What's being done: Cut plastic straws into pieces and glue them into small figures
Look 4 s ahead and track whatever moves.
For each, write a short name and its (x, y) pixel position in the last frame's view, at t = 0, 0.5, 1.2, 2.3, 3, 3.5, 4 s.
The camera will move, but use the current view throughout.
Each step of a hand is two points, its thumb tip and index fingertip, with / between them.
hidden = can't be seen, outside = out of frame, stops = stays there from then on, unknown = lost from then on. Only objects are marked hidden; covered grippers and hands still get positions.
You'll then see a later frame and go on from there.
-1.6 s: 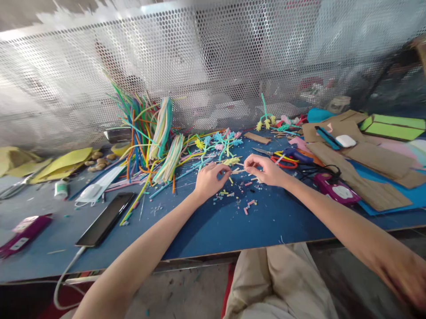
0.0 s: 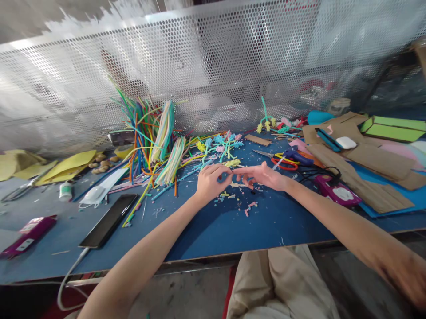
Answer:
small pale pink straw figure: (233, 172) (233, 171) (240, 166) (220, 166) hidden hidden (235, 174)
left hand: (230, 174)/(230, 175) (231, 176)/(231, 176) (232, 175)/(239, 169) (224, 168)/(224, 168) (231, 168)/(234, 161) (239, 181)/(245, 174) (234, 177)/(237, 174)
right hand: (263, 160)/(235, 174) (266, 157)/(235, 173) (246, 170)/(243, 165) (275, 160)/(279, 162) (242, 197)/(226, 180) (246, 209)/(231, 189) (249, 189)/(236, 175)

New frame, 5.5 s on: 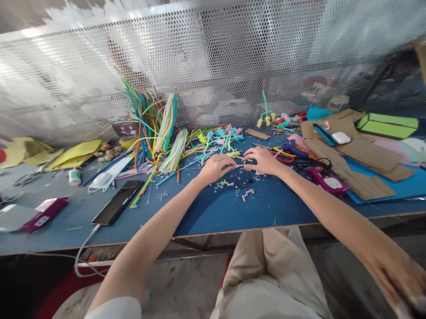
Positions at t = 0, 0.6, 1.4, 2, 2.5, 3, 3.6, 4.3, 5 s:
small pale pink straw figure: (239, 166) (237, 164) (238, 158) (233, 158) (229, 155) (233, 157) (233, 156) (236, 165) (237, 164)
left hand: (235, 168)/(236, 168) (236, 168)/(235, 162) (232, 160)/(232, 159) (229, 157)/(228, 157) (226, 155)/(227, 156) (230, 158)/(229, 158) (228, 158)/(231, 157) (231, 166)/(234, 166) (232, 165)/(234, 163)
right hand: (245, 166)/(244, 163) (240, 166)/(240, 167) (245, 158)/(244, 160) (245, 160)/(243, 162) (257, 157)/(261, 161) (253, 170)/(252, 170) (249, 163)/(248, 165) (241, 165)/(237, 163) (241, 166)/(236, 160)

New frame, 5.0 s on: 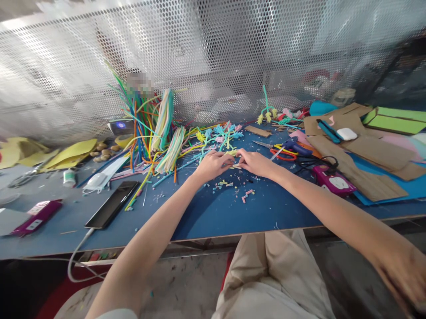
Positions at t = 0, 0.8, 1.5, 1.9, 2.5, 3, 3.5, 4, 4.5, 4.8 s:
small pale pink straw figure: (236, 163) (239, 159) (239, 158) (237, 160) (237, 160) (239, 159) (241, 155) stops
left hand: (231, 164)/(233, 162) (233, 167)/(234, 162) (232, 161)/(233, 162) (236, 164)/(233, 162) (237, 167)/(233, 163) (237, 163)/(237, 162) (238, 158)/(244, 155) (239, 162)/(246, 154) (240, 170)/(248, 153) (240, 169)/(247, 153)
right hand: (240, 165)/(235, 159) (246, 157)/(244, 150) (247, 151)/(245, 154) (240, 165)/(236, 160) (242, 163)/(244, 161) (244, 161)/(245, 158) (246, 156)/(246, 153) (246, 156)/(248, 150) (247, 155)/(252, 150) (248, 154)/(254, 150)

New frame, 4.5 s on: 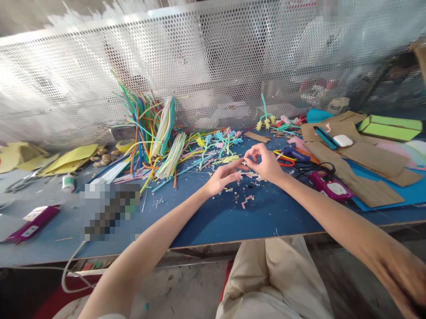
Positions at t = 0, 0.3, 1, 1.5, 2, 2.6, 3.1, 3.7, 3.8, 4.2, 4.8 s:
small pale pink straw figure: (244, 160) (244, 160) (245, 160) (240, 163) (238, 170) (240, 162) (238, 173) (240, 165) (239, 166) (238, 163) (239, 162)
left hand: (240, 175)/(247, 159) (240, 174)/(247, 159) (242, 175)/(245, 158) (239, 170)/(239, 171) (239, 171)/(236, 171) (232, 164)/(231, 166) (233, 171)/(233, 172) (233, 167)/(233, 167) (233, 167)/(233, 167) (232, 166)/(232, 165) (235, 167)/(235, 164)
right hand: (247, 160)/(252, 156) (248, 160)/(254, 156) (250, 158)/(256, 154) (246, 166)/(244, 166) (241, 173)/(240, 172) (249, 161)/(250, 163) (258, 164)/(266, 169) (274, 133)/(275, 135) (266, 138)/(265, 137) (243, 166)/(240, 162) (244, 163)/(242, 165)

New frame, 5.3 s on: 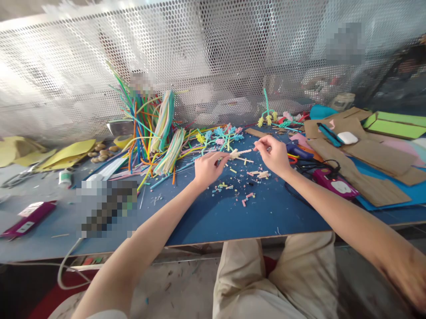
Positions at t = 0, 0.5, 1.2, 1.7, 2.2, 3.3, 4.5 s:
small pale pink straw figure: (236, 154) (235, 153) (236, 153) (240, 156) (228, 145) (236, 151) (232, 155)
left hand: (229, 158)/(228, 157) (227, 156)/(227, 157) (229, 157)/(229, 157) (233, 161)/(234, 159) (220, 152)/(220, 152) (227, 157)/(227, 156) (223, 156)/(224, 156)
right hand: (257, 143)/(257, 147) (249, 153)/(252, 158) (247, 154)/(246, 158) (238, 165)/(236, 162) (250, 148)/(248, 151) (252, 146)/(250, 149) (261, 167)/(266, 166)

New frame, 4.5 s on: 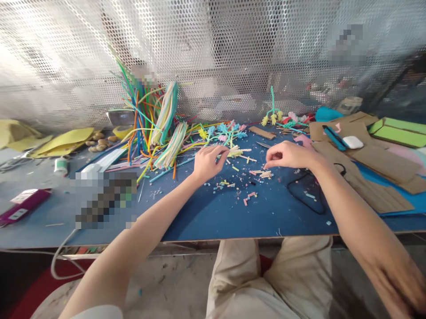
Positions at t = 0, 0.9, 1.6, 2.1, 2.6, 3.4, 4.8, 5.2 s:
purple hot glue gun: (305, 153) (305, 153) (301, 138) (295, 123) (266, 144) (262, 153) (262, 154) (263, 149)
right hand: (265, 167)/(270, 166) (307, 146)/(300, 141) unknown

